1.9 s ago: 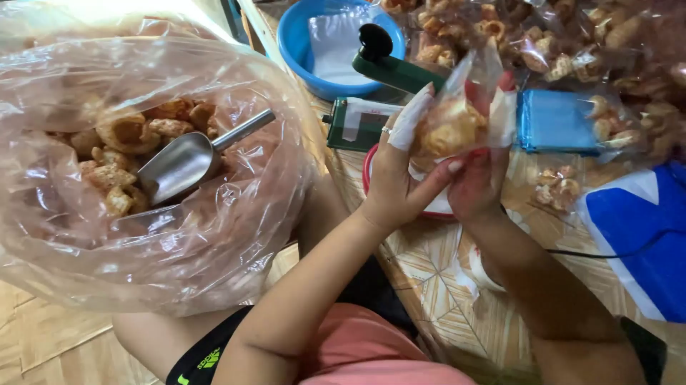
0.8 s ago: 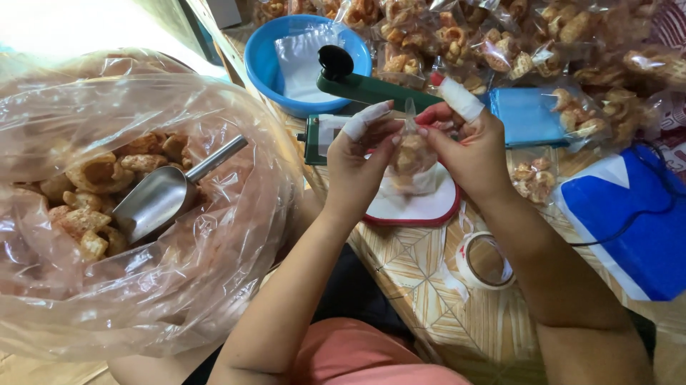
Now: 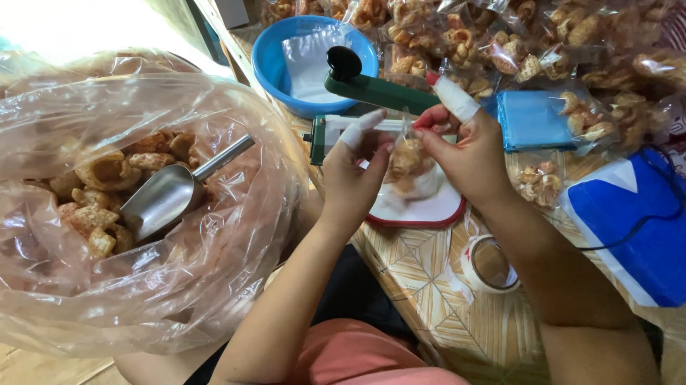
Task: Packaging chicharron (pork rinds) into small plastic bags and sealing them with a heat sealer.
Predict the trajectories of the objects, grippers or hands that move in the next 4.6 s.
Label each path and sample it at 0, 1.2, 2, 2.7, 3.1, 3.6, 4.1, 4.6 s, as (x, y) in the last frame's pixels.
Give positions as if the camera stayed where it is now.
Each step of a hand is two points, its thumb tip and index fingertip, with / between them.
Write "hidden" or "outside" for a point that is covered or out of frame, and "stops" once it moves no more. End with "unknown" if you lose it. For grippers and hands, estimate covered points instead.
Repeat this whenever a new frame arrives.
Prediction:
small clear bag of pork rinds: (408, 158) (367, 138) (391, 156) (377, 164) (391, 164) stops
green heat sealer: (375, 120) (375, 120) (375, 120) (375, 120) (375, 120) (391, 128) (391, 124) (389, 122)
left hand: (386, 148)/(382, 115) (317, 120)/(303, 102) (332, 96)/(339, 96) (343, 123)/(339, 98) (343, 112)/(351, 106) (337, 116)/(358, 111) (376, 54)/(345, 86) (373, 47)/(348, 74)
right hand: (416, 131)/(432, 76) (321, 93)/(327, 86) (375, 121)/(370, 122) (398, 119)/(378, 102) (399, 111)/(384, 95) (387, 113)/(385, 106) (380, 99)/(388, 105) (391, 91)/(402, 98)

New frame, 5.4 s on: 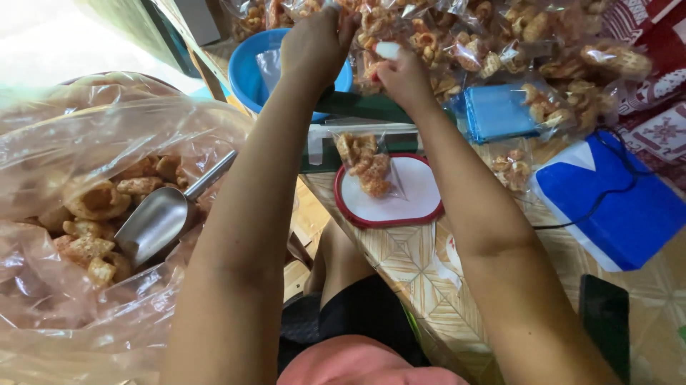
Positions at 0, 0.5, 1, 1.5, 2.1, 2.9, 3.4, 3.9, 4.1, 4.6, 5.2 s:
small clear bag of pork rinds: (366, 164) (370, 160) (391, 178) (409, 188) hidden hidden hidden hidden hidden hidden hidden
small clear plastic bag: hidden hidden hidden hidden hidden hidden (274, 8) (113, 53) outside (91, 224) (187, 268)
metal scoop: (164, 217) (164, 217) (164, 217) (164, 217) (164, 217) (164, 217) (167, 213) (170, 208) (169, 203) (178, 188) (192, 162)
large open plastic sack of pork rinds: (107, 235) (107, 235) (107, 235) (107, 235) (107, 235) (107, 235) (107, 235) (107, 235) (107, 235) (141, 216) (142, 234)
left hand: (354, 17)/(338, 30) (371, 160)/(343, 142) (412, 198)/(355, 144) (406, 197)/(361, 147) (354, 160)/(349, 137) (319, 108)/(319, 116) (286, 43)/(293, 19) (51, 34)/(38, 21) outside (72, 266)/(87, 283) (164, 328)/(189, 314)
right hand: (380, 67)/(372, 59) (381, 166)/(391, 134) (396, 214)/(429, 172) (409, 230)/(440, 192) outside (454, 244)/(447, 220) (400, 247)/(397, 222) (217, 169)/(215, 178) (208, 177)/(194, 174) (273, 141)/(270, 148) (265, 149)/(261, 154)

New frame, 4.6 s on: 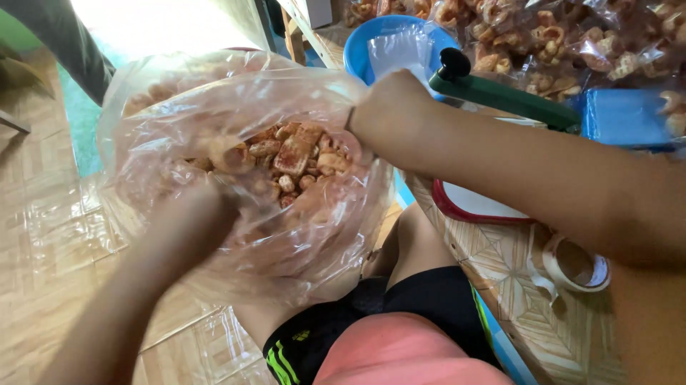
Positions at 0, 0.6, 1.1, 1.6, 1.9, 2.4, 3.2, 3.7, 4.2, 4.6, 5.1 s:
small clear plastic bag: (230, 182) (292, 233) (282, 222) (254, 257) (199, 318) (186, 296) (151, 235) (219, 182) (189, 172) (204, 174) (266, 176)
metal scoop: (297, 161) (322, 138) (359, 208) (346, 205) (345, 203) (343, 171) (323, 175) (323, 186) (308, 192) (301, 180) (327, 159)
large open plastic sack of pork rinds: (263, 182) (262, 197) (276, 204) (270, 205) (269, 213) (277, 191) (263, 203) (270, 211) stops
left hand: (214, 215)/(222, 231) (270, 282)/(290, 274) (317, 272)/(318, 276) (226, 282)/(228, 268) (205, 337)/(203, 326) (296, 320)/(288, 307) (148, 303)/(142, 258) (182, 219)/(198, 184) (175, 202)/(180, 157) (177, 199)/(193, 159) (248, 187)/(257, 170)
right hand: (385, 128)/(381, 134) (384, 134)/(382, 139) (380, 172)/(384, 188) (398, 182)/(392, 192) (386, 188)/(388, 177) (393, 157)/(399, 175) (359, 174)/(359, 172) (360, 187)/(359, 184) (339, 201)/(338, 189) (352, 187)/(343, 169) (376, 168)/(382, 146)

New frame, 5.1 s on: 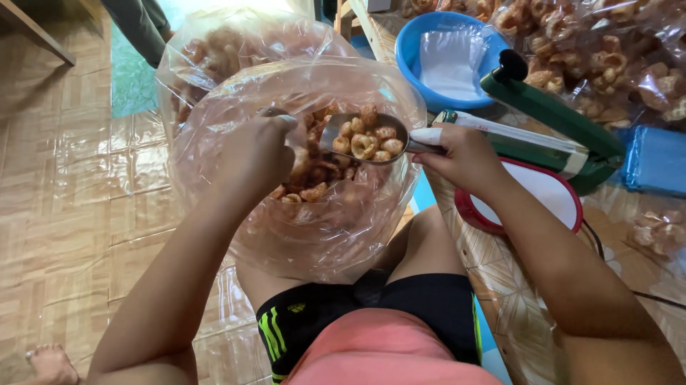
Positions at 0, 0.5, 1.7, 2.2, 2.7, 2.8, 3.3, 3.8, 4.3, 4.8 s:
small clear plastic bag: (300, 144) (316, 144) (282, 120) (293, 137) (304, 138) (307, 141) (192, 118) (178, 152) (207, 160) (231, 167)
metal scoop: (367, 138) (363, 129) (328, 111) (348, 139) stops
left hand: (281, 151)/(292, 137) (310, 149)/(314, 124) (255, 108)/(271, 81) (283, 125)/(299, 98) (246, 55)/outside (273, 119)/(263, 24) (213, 151)/(175, 85) (199, 203)/(168, 139) (231, 211)/(195, 146) (249, 213)/(204, 145)
right hand: (410, 159)/(420, 139) (413, 142)/(427, 129) (361, 142)/(359, 135) (298, 110)/(296, 58) (319, 89)/(297, 15) (317, 73)/outside (306, 119)/(305, 118) (314, 145)/(274, 144) (327, 170)/(328, 164) (317, 166)/(292, 136)

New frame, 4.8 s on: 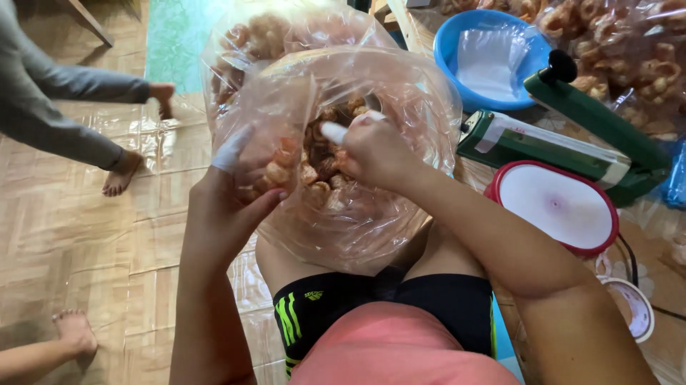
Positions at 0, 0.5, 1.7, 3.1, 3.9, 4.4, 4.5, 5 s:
small clear plastic bag: (273, 150) (349, 141) (343, 131) (360, 124) (526, 167) (591, 201) (597, 205) (617, 218)
long pork rind piece: hidden (454, 55) (335, 113) (355, 120) hidden hidden hidden hidden
long pork rind piece: hidden hidden hidden (458, 56) (525, 155) (595, 193) (602, 197) (616, 210)
left hand: (287, 196)/(250, 126) (340, 184)/(327, 117) (347, 167)/(333, 111) (357, 175)/(337, 102) (497, 206)/(531, 133) (569, 236)/(586, 166) (580, 241)/(594, 172) (610, 233)/(618, 191)
right hand: (349, 157)/(327, 125) (505, 49)/(539, 40) (391, 91)/(394, 18) (495, 63)/(512, 54) (571, 154)/(582, 98) (628, 220)/(619, 182) (623, 221)/(616, 187) (678, 199)/outside

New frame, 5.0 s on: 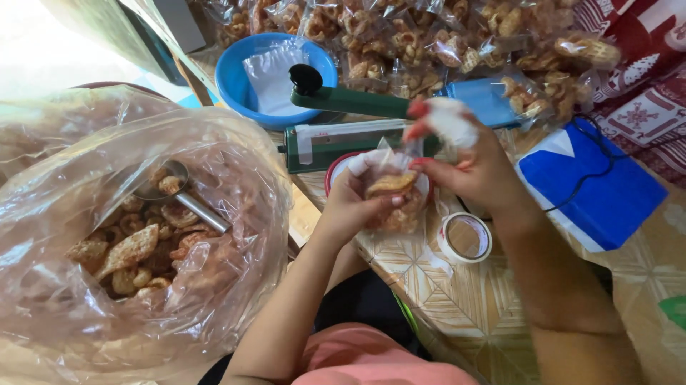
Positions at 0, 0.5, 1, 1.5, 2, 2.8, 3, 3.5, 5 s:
small clear plastic bag: (394, 190) (429, 165) (404, 166) (407, 176) (347, 162) (323, 154) (352, 165) (366, 174) (367, 165)
green heat sealer: (362, 126) (362, 126) (362, 126) (362, 126) (362, 126) (362, 126) (362, 126) (362, 126) (336, 104)
left hand: (402, 201)/(393, 163) (440, 208)/(410, 117) (396, 143)/(386, 115) (413, 154)/(408, 118) (287, 154)/(265, 140) (266, 137)/(258, 117) (295, 131)/(295, 110) (316, 122)/(330, 122) (314, 43)/(321, 51)
right hand: (414, 160)/(410, 136) (419, 183)/(452, 133) (422, 154)/(436, 123) (417, 151)/(423, 134) (326, 118)/(329, 120) (289, 98)/(279, 102) (341, 108)/(327, 103) (360, 122)/(345, 120) (355, 103)/(357, 102)

